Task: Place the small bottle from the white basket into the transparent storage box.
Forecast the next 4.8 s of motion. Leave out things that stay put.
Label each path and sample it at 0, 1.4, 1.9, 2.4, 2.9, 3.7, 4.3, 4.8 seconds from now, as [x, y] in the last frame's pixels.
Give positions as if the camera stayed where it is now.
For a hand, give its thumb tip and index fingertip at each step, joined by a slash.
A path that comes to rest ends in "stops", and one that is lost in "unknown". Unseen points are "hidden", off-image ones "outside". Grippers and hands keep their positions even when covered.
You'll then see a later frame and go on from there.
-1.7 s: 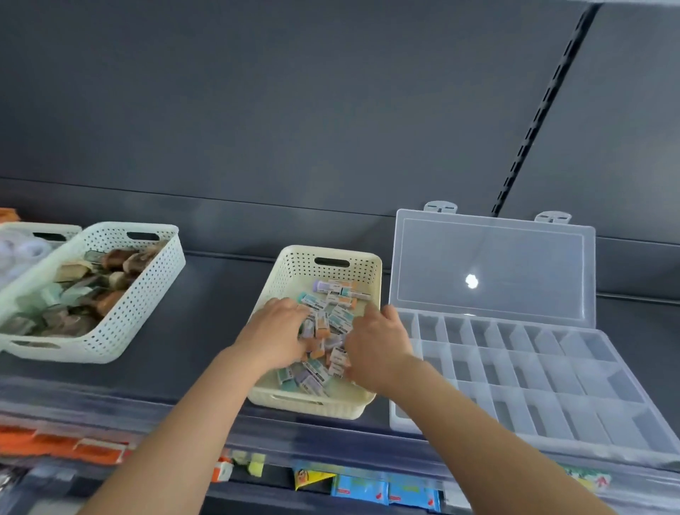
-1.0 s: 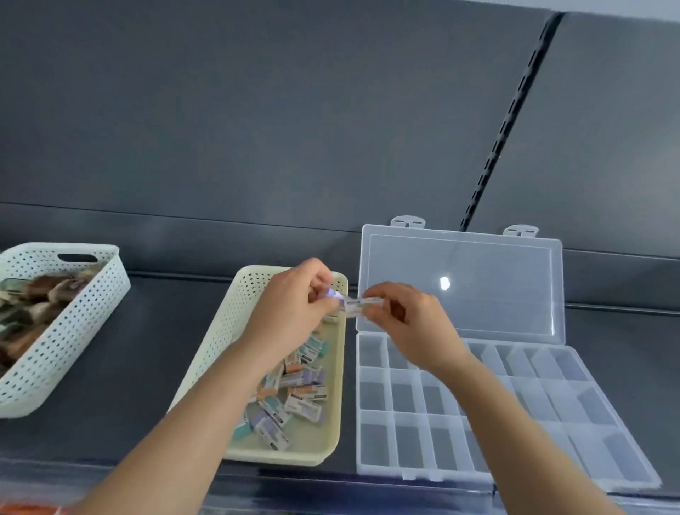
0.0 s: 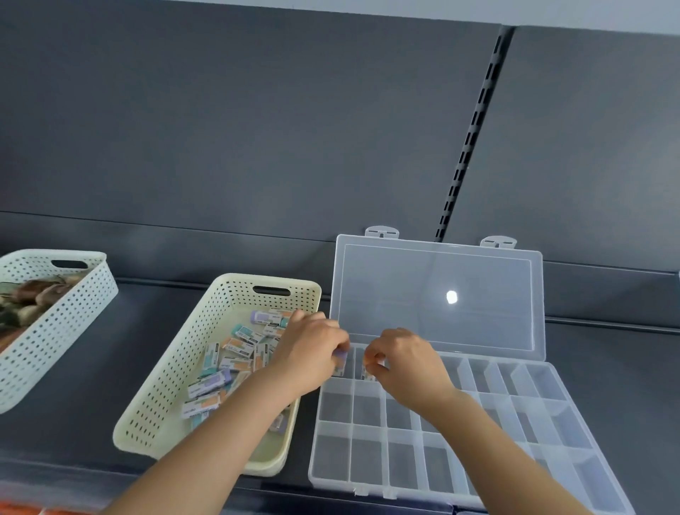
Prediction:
small purple-capped bottle: hidden [252, 329] [406, 339] [401, 370] stops
small orange-capped bottle: hidden [282, 324] [426, 341] [428, 375] stops
small teal-capped bottle: hidden hidden hidden hidden hidden hidden [227, 376] [333, 330]
small teal-capped bottle: hidden hidden hidden hidden hidden hidden [256, 341] [370, 320]
left hand: [349, 345]/[351, 345] [254, 322]/[254, 318] [420, 329]/[415, 332] [413, 352]/[406, 353] [412, 352]/[401, 344] [234, 399]/[213, 399] [219, 375]/[224, 368] [339, 330]/[339, 313]
right hand: [372, 356]/[365, 359] [293, 315]/[293, 323] [440, 333]/[432, 329] [436, 364]/[427, 369] [420, 361]/[416, 347] [283, 360]/[279, 348] [261, 347]/[260, 337] [370, 320]/[372, 311]

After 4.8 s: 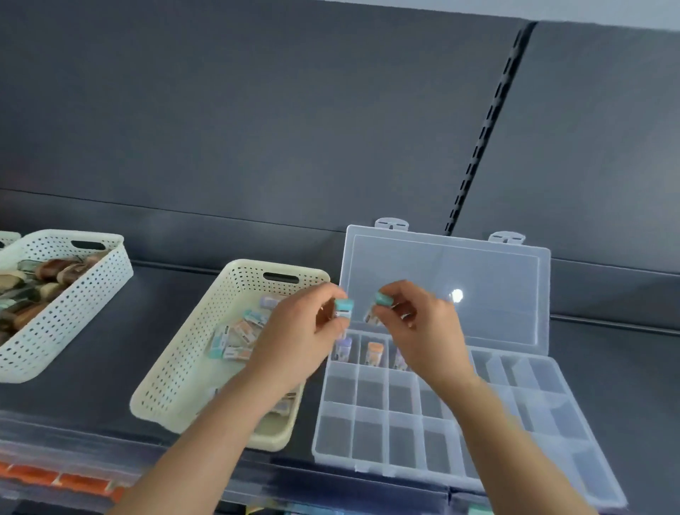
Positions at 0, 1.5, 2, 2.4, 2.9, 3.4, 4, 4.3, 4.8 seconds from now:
small teal-capped bottle: [342, 314] hidden [460, 365] stops
small teal-capped bottle: [378, 307] [488, 373] stops
small orange-capped bottle: hidden hidden hidden [232, 392] [272, 340] [488, 359] [534, 372] [525, 374] [519, 374]
small purple-capped bottle: hidden hidden hidden [258, 396] [310, 358] [523, 364] [559, 378] [551, 377] [553, 380]
left hand: [347, 315]/[349, 299] [444, 338]/[438, 328] [234, 391]/[232, 384] [227, 400]/[225, 388] [281, 339]/[284, 325] [485, 356]/[495, 347] [532, 357]/[534, 359] [522, 360]/[526, 362] [528, 359]/[523, 346]
right hand: [378, 307]/[380, 298] [451, 353]/[453, 330] [277, 383]/[274, 366] [265, 396]/[268, 385] [314, 358]/[304, 338] [525, 363]/[523, 349] [561, 369]/[551, 366] [552, 377]/[543, 374] [548, 374]/[544, 355]

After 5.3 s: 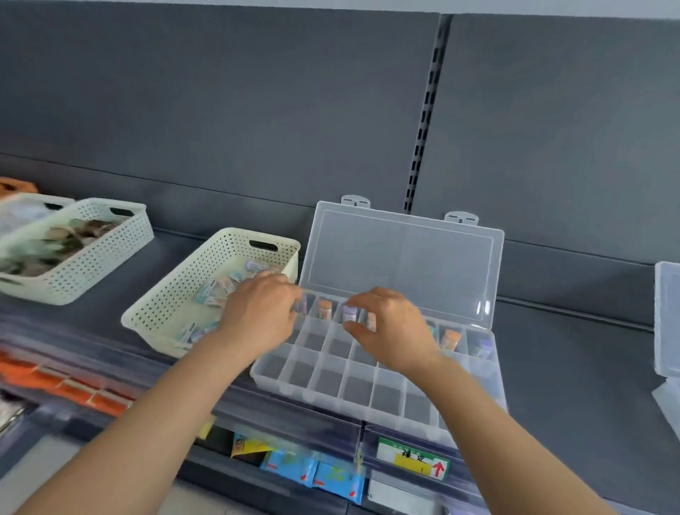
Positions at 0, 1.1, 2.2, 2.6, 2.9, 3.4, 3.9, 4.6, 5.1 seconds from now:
small teal-capped bottle: hidden [197, 310] [294, 330] [291, 332] [284, 331] stops
small teal-capped bottle: hidden [227, 313] [315, 337] stops
small purple-capped bottle: hidden [193, 337] [193, 337] [193, 337] [193, 337] [193, 337] [220, 317] [264, 286] [342, 334]
small purple-capped bottle: hidden hidden hidden hidden hidden hidden hidden [278, 281] [364, 335]
left hand: [293, 304]/[304, 297] [198, 306]/[214, 291] [294, 323]/[307, 319] [292, 323]/[304, 317] [291, 315]/[300, 309] [217, 339]/[207, 332] [209, 347]/[206, 335] [274, 283]/[280, 278] [352, 320]/[356, 325]
right hand: [347, 320]/[345, 305] [218, 309]/[220, 296] [313, 331]/[311, 325] [304, 329]/[309, 317] [297, 316]/[304, 310] [234, 305]/[249, 300] [239, 303]/[240, 297] [307, 281]/[304, 272] [375, 332]/[370, 329]

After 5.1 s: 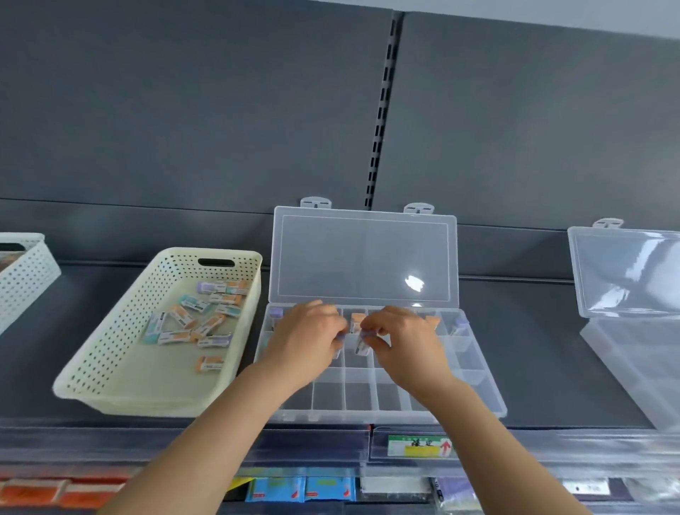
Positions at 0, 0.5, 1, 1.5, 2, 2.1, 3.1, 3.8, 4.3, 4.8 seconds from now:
small purple-capped bottle: [339, 344] [336, 352] hidden hidden hidden hidden hidden hidden hidden [330, 355]
small purple-capped bottle: [365, 341] [360, 355] [354, 356] stops
small orange-capped bottle: hidden hidden hidden hidden [180, 327] [177, 314] [400, 333] [390, 357] stops
small orange-capped bottle: hidden hidden hidden hidden [199, 323] [196, 308] [418, 337] [416, 358] stops
left hand: [345, 327]/[347, 330] [343, 338]/[346, 341] [317, 322]/[316, 319] [157, 330]/[174, 331] [177, 331]/[174, 324] [182, 319]/[185, 307] [396, 330]/[400, 325] [392, 344]/[393, 341] [380, 337]/[381, 328] [212, 326]/[227, 302]
right hand: [368, 333]/[362, 332] [355, 343]/[349, 339] [325, 332]/[326, 326] [216, 316]/[209, 310] [212, 318]/[210, 309] [203, 311]/[207, 302] [425, 331]/[423, 328] [416, 344]/[406, 345] [406, 344]/[400, 324] [288, 317]/[279, 304]

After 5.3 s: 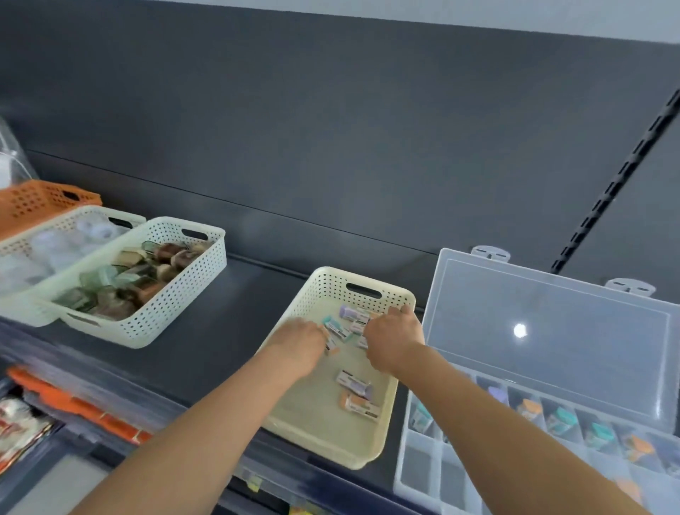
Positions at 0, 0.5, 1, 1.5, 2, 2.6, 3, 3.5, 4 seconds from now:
small teal-capped bottle: [331, 352] [325, 344] [446, 367] [676, 493] outside [668, 506] [663, 508] outside outside
small teal-capped bottle: hidden [362, 337] [494, 375] outside outside outside outside outside outside
left hand: [304, 338]/[314, 331] [312, 345]/[321, 334] [440, 364]/[444, 350] [665, 481]/[661, 460] outside [677, 496]/[672, 480] [661, 490]/[657, 466] outside outside
right hand: [377, 339]/[379, 335] [371, 331]/[366, 326] [489, 374]/[494, 369] outside outside outside outside outside outside

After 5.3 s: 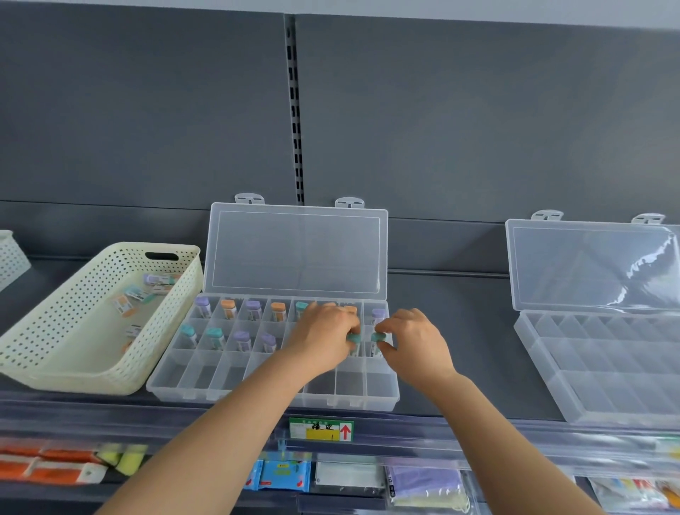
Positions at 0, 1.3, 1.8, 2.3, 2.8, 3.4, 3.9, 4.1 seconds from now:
small teal-capped bottle: [136, 293] [136, 293] [137, 294] [126, 271] [168, 347] [165, 368] [159, 372] [159, 372]
small purple-capped bottle: [156, 279] [156, 279] [150, 282] [148, 249] [198, 333] [182, 370] [175, 374] [175, 374]
left hand: [360, 333]/[361, 325] [100, 299]/[119, 296] [139, 300]/[135, 294] [134, 269]/[139, 264] [181, 340]/[184, 333] [179, 362]/[184, 356] [181, 360]/[188, 344] [126, 314]/[141, 311]
right hand: [378, 334]/[374, 323] [161, 285]/[169, 279] [167, 280]/[164, 276] [159, 256]/[157, 259] [209, 335]/[201, 323] [196, 364]/[193, 359] [188, 365]/[194, 350] [168, 339]/[171, 336]

